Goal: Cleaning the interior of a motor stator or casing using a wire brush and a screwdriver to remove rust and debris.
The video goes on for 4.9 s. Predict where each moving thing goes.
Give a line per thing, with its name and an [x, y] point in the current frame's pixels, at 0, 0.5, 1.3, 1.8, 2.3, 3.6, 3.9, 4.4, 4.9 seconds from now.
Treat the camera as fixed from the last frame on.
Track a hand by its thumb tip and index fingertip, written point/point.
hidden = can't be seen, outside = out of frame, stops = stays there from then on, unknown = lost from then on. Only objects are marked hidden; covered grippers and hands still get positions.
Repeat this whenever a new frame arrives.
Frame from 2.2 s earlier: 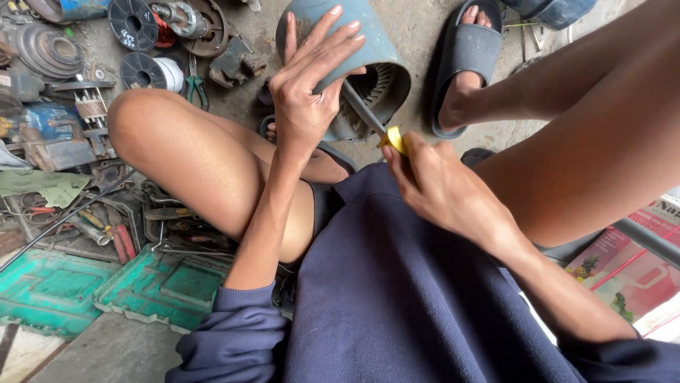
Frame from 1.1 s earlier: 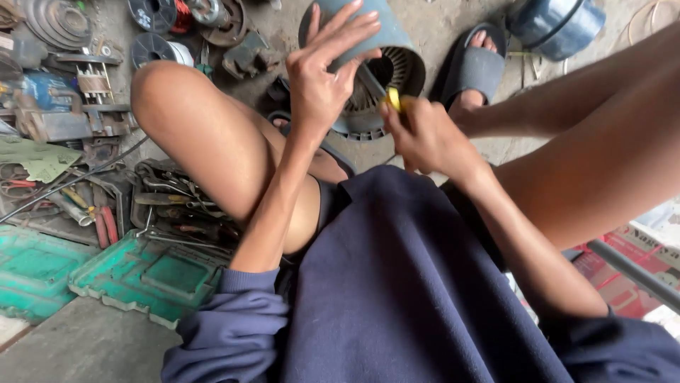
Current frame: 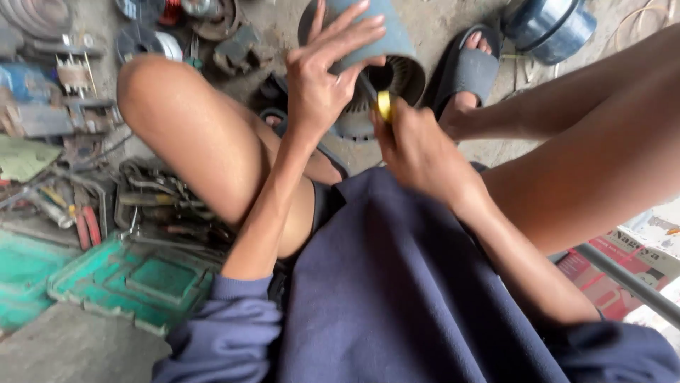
yellow-handled wire brush: [378, 98] [387, 105] [371, 92] [389, 125] [377, 90] [379, 82] [414, 115] [401, 156] [409, 145]
left hand: [380, 59]/[386, 34] [388, 62]/[388, 31] [386, 66]/[393, 42] [384, 57]/[386, 41] [380, 62]/[385, 43] [385, 67]/[389, 44] [385, 63]/[387, 42] [381, 58]/[387, 35] [368, 34]/[362, 9]
right hand: [374, 122]/[391, 135] [385, 122]/[402, 146] [378, 117]/[382, 102] [390, 148]/[409, 165] [381, 116]/[385, 113] [391, 104]/[400, 97] [425, 139]/[451, 142] [407, 185]/[426, 188] [414, 167]/[437, 177]

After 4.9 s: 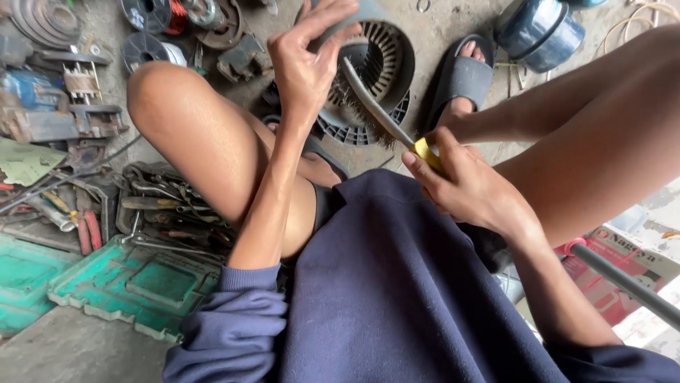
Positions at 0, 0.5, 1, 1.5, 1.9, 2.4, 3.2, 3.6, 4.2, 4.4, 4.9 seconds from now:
yellow-handled wire brush: [404, 138] [418, 119] [415, 124] [455, 115] [434, 115] [470, 99] [440, 111] [425, 114] [440, 105] [438, 107] [425, 107]
left hand: [363, 32]/[357, 7] [376, 55]/[378, 31] [375, 52]/[376, 27] [376, 55]/[376, 27] [378, 49]/[376, 26] [384, 50]/[384, 33] [376, 43]/[375, 20] [377, 47]/[378, 22] [382, 40]/[382, 17] [380, 41]/[376, 21] [376, 30]/[372, 7]
right hand: [409, 159]/[432, 170] [426, 138]/[435, 142] [426, 143]/[438, 149] [484, 152]/[478, 120] [467, 136]/[439, 99] [501, 118]/[505, 91] [463, 132]/[455, 130] [452, 132]/[442, 109] [456, 133]/[475, 124] [462, 129]/[453, 122] [451, 128]/[444, 99]

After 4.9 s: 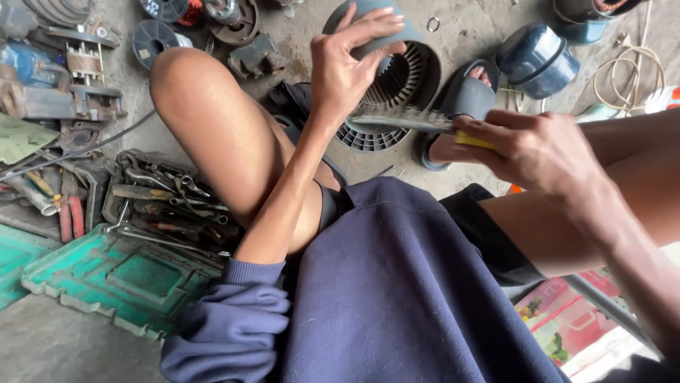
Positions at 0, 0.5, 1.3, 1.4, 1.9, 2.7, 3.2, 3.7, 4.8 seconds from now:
blue-gray motor stator casing: [382, 59] [383, 60] [386, 64] [387, 66] [384, 70] [372, 76] [373, 71] stops
yellow-handled wire brush: [438, 129] [437, 127] [451, 131] [450, 133] [470, 140] [440, 137] [392, 97] [419, 122] [393, 91]
left hand: [400, 50]/[401, 30] [392, 52]/[399, 31] [401, 59]/[405, 40] [407, 58]/[408, 37] [401, 60]/[403, 38] [406, 69]/[401, 53] [408, 71]/[405, 55] [413, 68]/[408, 50] [407, 75]/[409, 55]
right hand: [461, 152]/[457, 123] [453, 158]/[450, 144] [467, 161]/[462, 146] [463, 160]/[470, 151] [479, 163]/[504, 157] [454, 157]/[477, 159] [390, 112]/[403, 120] [421, 146]/[445, 156] [401, 105]/[411, 98]

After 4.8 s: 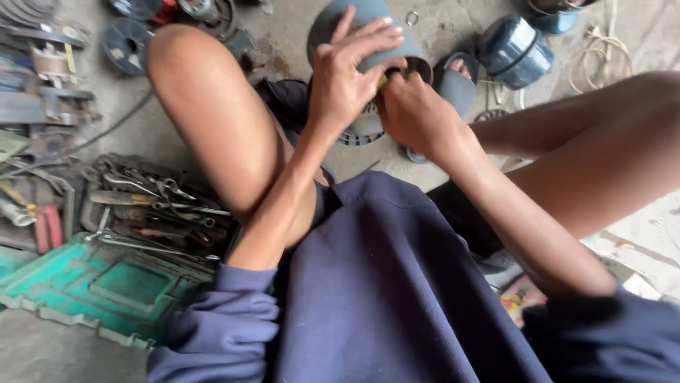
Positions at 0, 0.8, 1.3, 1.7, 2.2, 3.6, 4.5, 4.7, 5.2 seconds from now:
blue-gray motor stator casing: [369, 62] [372, 67] [369, 65] [367, 67] [370, 66] [373, 73] [377, 68] [382, 69] [374, 60]
yellow-handled wire brush: [382, 83] [410, 108] [393, 101] [412, 122] [395, 81] [400, 105] [385, 86] [410, 108] [388, 84]
left hand: [398, 65]/[401, 44] [401, 59]/[404, 38] [407, 65]/[405, 43] [406, 61]/[401, 42] [405, 64]/[408, 43] [406, 68]/[405, 45] [409, 71]/[413, 50] [412, 61]/[415, 42] [403, 71]/[412, 51]
right hand: [392, 97]/[400, 90] [419, 141]/[426, 134] [403, 119]/[408, 117] [430, 140]/[445, 139] [409, 89]/[405, 83] [424, 123]/[418, 111] [394, 106]/[402, 107] [414, 124]/[425, 123] [398, 101]/[401, 101]

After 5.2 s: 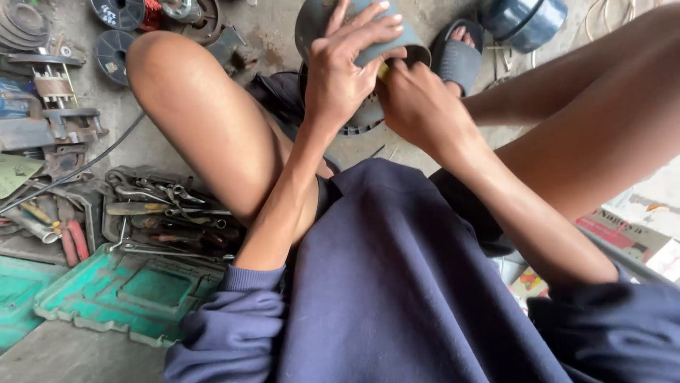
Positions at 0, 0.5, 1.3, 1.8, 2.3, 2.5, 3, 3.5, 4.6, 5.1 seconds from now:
blue-gray motor stator casing: [363, 48] [374, 56] [370, 54] [373, 62] [372, 58] [376, 60] [376, 66] [371, 64] [373, 55] [362, 55]
yellow-handled wire brush: [382, 70] [459, 125] [402, 93] [388, 83] [412, 114] [392, 81] [408, 97] [412, 117] [403, 89] [497, 118]
left hand: [396, 55]/[401, 32] [395, 47]/[395, 29] [401, 64]/[405, 48] [408, 63]/[408, 44] [403, 54]/[404, 29] [406, 65]/[412, 40] [415, 58]/[415, 33] [424, 64]/[426, 48] [397, 25]/[377, 19] [386, 24]/outside
right hand: [394, 87]/[399, 87] [474, 157]/[487, 159] [430, 116]/[429, 107] [396, 103]/[396, 103] [416, 131]/[450, 143] [404, 100]/[408, 99] [407, 114]/[418, 112] [411, 133]/[428, 106] [402, 103]/[426, 117] [511, 154]/[539, 175]

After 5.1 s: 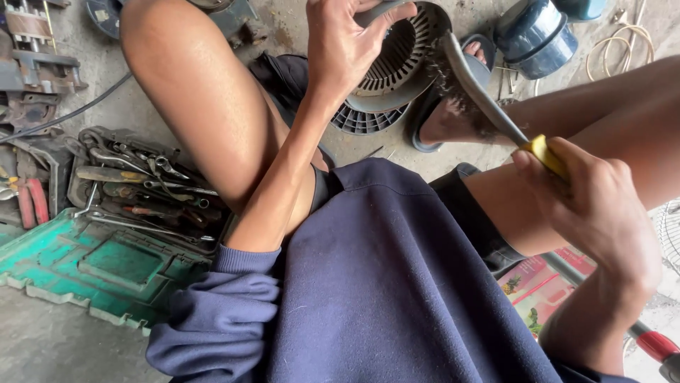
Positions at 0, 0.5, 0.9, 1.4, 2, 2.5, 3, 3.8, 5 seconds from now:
blue-gray motor stator casing: [382, 40] [379, 38] [379, 29] [374, 18] [368, 17] [362, 26] [361, 34] [358, 38] [381, 39]
yellow-handled wire brush: [510, 128] [520, 141] [527, 9] outside outside outside [448, 8] [429, 2] [493, 4]
left hand: [414, 9]/outside [400, 23]/outside [398, 22]/outside [389, 16]/outside [345, 54]/outside [372, 67]/[321, 68] [365, 71]/[331, 74] [337, 80]/[304, 30] [363, 42]/outside
right hand: [519, 166]/[543, 191] [538, 184]/[555, 189] [426, 64]/[491, 19] [394, 32]/[455, 2] [394, 32]/[449, 15] [390, 35]/[440, 22] [388, 49]/[436, 36] [386, 67]/[434, 45] [402, 49]/[456, 53]

